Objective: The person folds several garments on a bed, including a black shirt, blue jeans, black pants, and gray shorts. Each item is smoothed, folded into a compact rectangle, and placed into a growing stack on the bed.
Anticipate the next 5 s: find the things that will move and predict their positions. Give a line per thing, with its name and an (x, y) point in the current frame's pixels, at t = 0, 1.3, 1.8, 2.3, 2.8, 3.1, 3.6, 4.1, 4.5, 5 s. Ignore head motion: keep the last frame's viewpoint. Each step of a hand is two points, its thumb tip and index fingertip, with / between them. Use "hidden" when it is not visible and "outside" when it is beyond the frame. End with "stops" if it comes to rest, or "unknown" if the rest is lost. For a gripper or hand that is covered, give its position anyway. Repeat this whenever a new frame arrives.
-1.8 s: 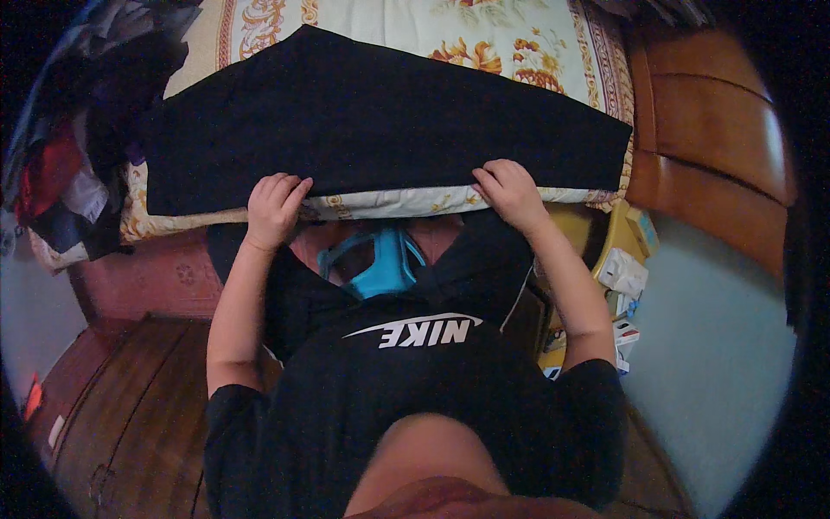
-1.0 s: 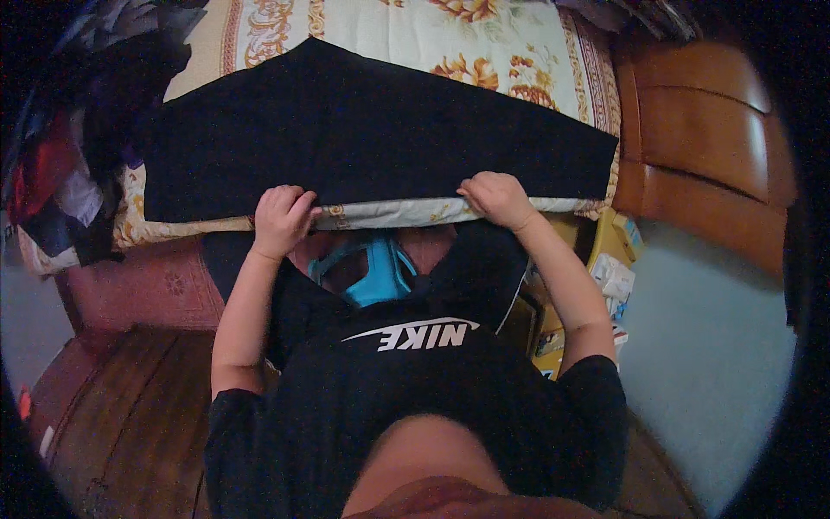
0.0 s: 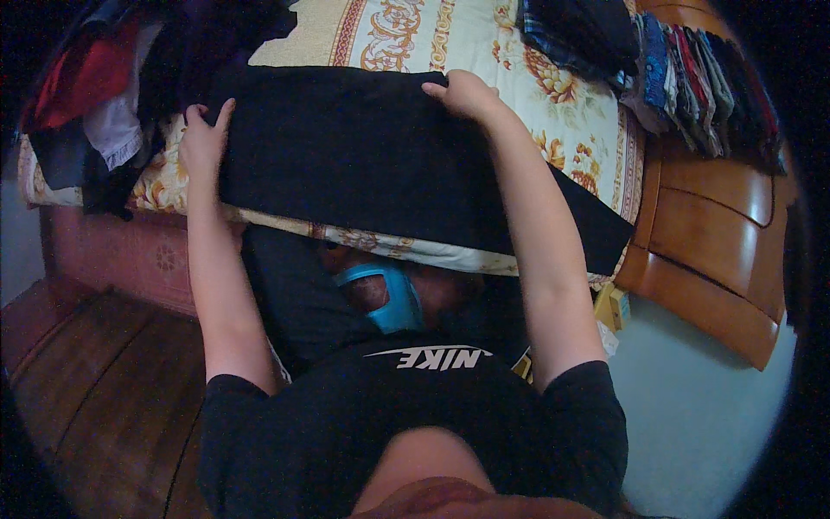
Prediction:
black pants: (409, 166) (415, 161) (440, 174) (484, 192) (491, 189) (491, 189) (477, 183) (516, 196) (463, 179) (429, 163)
left hand: (229, 101)/(199, 110) (215, 104)/(204, 113) (340, 111)/(333, 78) (460, 206)/(479, 165) (517, 214)/(533, 174) (533, 243)/(550, 203) (519, 246)/(532, 207) (509, 228)/(515, 188) (515, 156)/(550, 189) (454, 160)/(443, 154)
right hand: (423, 89)/(443, 90) (511, 125)/(515, 132) (531, 147)/(536, 159) (587, 224)/(610, 222) (616, 235)/(617, 241) (612, 232)/(612, 235) (607, 236)/(605, 232) (641, 247)/(634, 239) (582, 195)/(578, 185) (557, 195)/(568, 189)

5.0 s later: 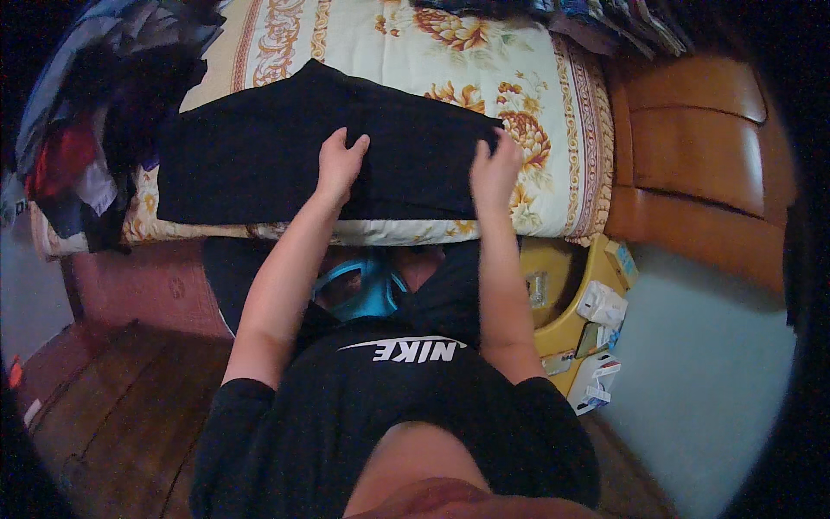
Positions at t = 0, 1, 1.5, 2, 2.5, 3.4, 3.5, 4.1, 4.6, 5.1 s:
black pants: (350, 149) (327, 142) (321, 141) (317, 145) (390, 141) (406, 81) (402, 91) (400, 147) stops
left hand: (364, 138)/(358, 136) (374, 178)/(362, 140) (221, 201)/(217, 205) (186, 167)/(181, 154) (421, 209)/(452, 182) (286, 73)/(291, 63) (278, 86)/(285, 72) (340, 174)/(342, 146) (309, 192)/(294, 162) (306, 179)/(303, 170)
right hand: (485, 142)/(498, 133) (487, 146)/(502, 146) (345, 193)/(345, 150) (338, 201)/(345, 160) (452, 129)/(449, 126) (521, 147)/(524, 127) (527, 149)/(528, 135) (445, 187)/(449, 163) (450, 204)/(476, 180) (463, 177)/(475, 171)

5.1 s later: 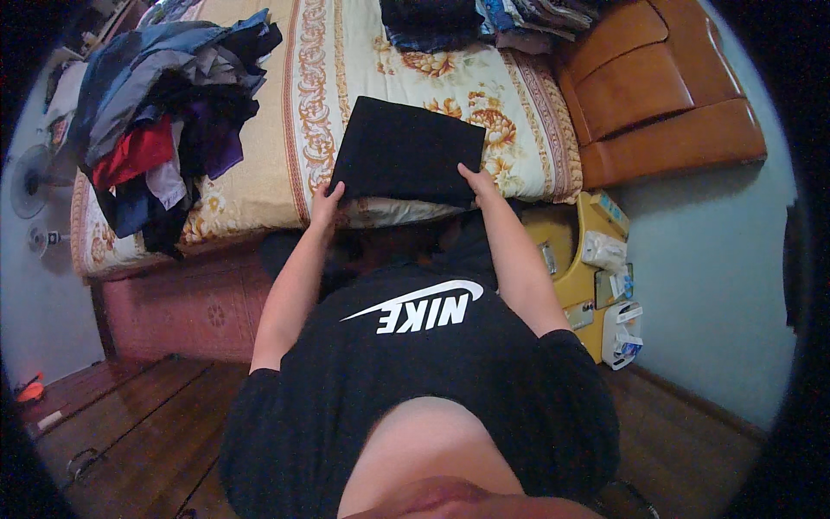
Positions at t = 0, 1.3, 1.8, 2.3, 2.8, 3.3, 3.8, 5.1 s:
black pants: (407, 152) (448, 142) outside outside outside outside stops
ripped blue jeans: (156, 49) (156, 49) (156, 49) (156, 49) (156, 49) (156, 49) (146, 52) (356, 83)
left hand: (340, 182)/(336, 180) (412, 133)/(417, 130) outside (399, 1)/outside (381, 22)/(372, 21) (172, 99)/(172, 94) (175, 47)/(175, 47) (425, 208)/(421, 192)
right hand: (458, 167)/(467, 164) (475, 164)/(466, 162) outside (466, 1)/outside (472, 14)/(478, 2) (419, 143)/(423, 124) (420, 147)/(423, 129) (416, 143)/(405, 154)

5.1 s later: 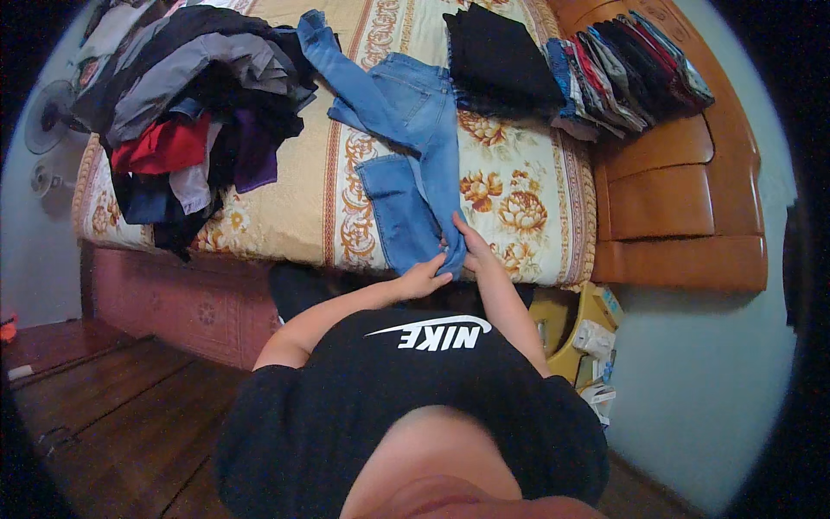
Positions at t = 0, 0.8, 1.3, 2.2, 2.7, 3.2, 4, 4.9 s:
ripped blue jeans: (412, 136) (469, 197) (519, 47) (362, 189) (368, 176) (386, 176) (377, 197) (370, 220)
left hand: (449, 279)/(447, 261) (458, 209)/(484, 194) outside (301, 196)/(316, 191) (275, 195)/(289, 184) (265, 192)/(270, 191) (246, 218)/(257, 211) (219, 230)/(228, 225)
right hand: (454, 213)/(439, 219) (561, 251)/(552, 234) (597, 128)/(611, 94) (488, 248)/(483, 234) (501, 261)/(500, 251) (552, 255)/(554, 258) (607, 228)/(611, 227) (558, 253)/(577, 252)

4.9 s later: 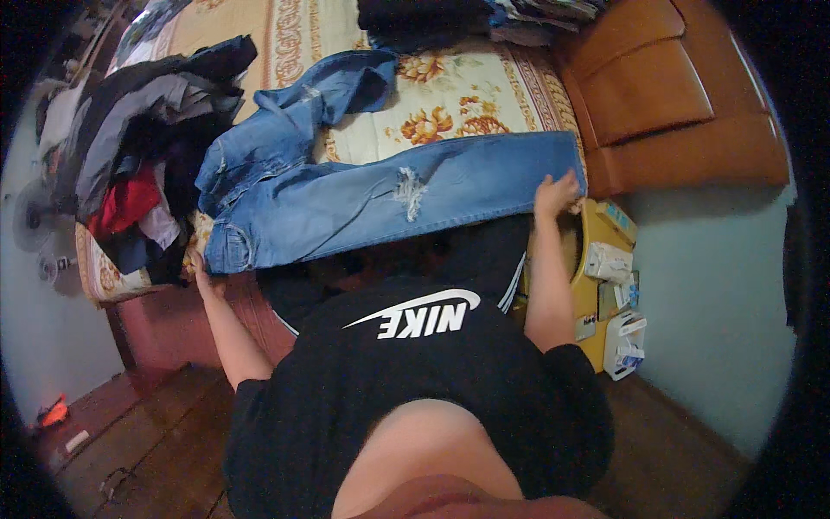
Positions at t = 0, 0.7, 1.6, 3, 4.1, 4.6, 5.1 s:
ripped blue jeans: (331, 195) (314, 185) (315, 177) (328, 167) (338, 170) (355, 168) (406, 183)
left hand: (198, 249)/(208, 241) (211, 209)/(194, 197) (253, 206)/(239, 189) (272, 176)/(260, 156) (307, 125)/(313, 109) (252, 118)/(256, 105) (329, 237)/(333, 220)
right hand: (545, 178)/(566, 172) (380, 169)/(391, 159) (384, 139)/(391, 140) (392, 67)/(408, 55) (450, 183)/(450, 181) (544, 110)/(540, 101) (535, 191)/(550, 181)

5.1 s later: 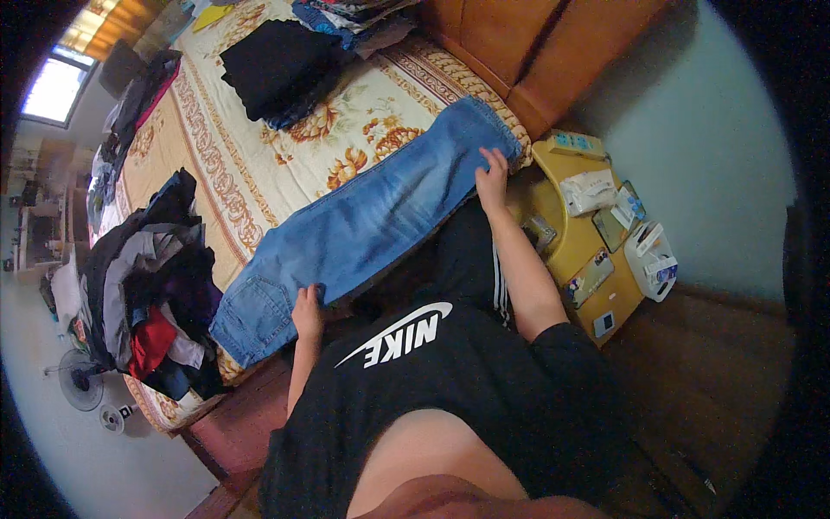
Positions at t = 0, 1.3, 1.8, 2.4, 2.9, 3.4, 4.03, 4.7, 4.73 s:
ripped blue jeans: (357, 227) (360, 242) (361, 237) (345, 240) (360, 227) (350, 225) (366, 231) stops
left hand: (320, 303)/(315, 288) (299, 313)/(289, 304) (253, 336)/(241, 344) (227, 333)/(219, 335) (245, 338)/(239, 341) (235, 334)/(225, 342) (242, 328)/(230, 336) (305, 272)/(286, 256) (305, 272)/(285, 256)
right hand: (479, 167)/(488, 149) (488, 123)/(497, 113) (517, 111)/(522, 112) (315, 214)/(304, 194) (282, 216)/(289, 208) (275, 206)/(264, 193) (319, 281)/(299, 263) (422, 171)/(426, 145) (438, 155)/(445, 130)

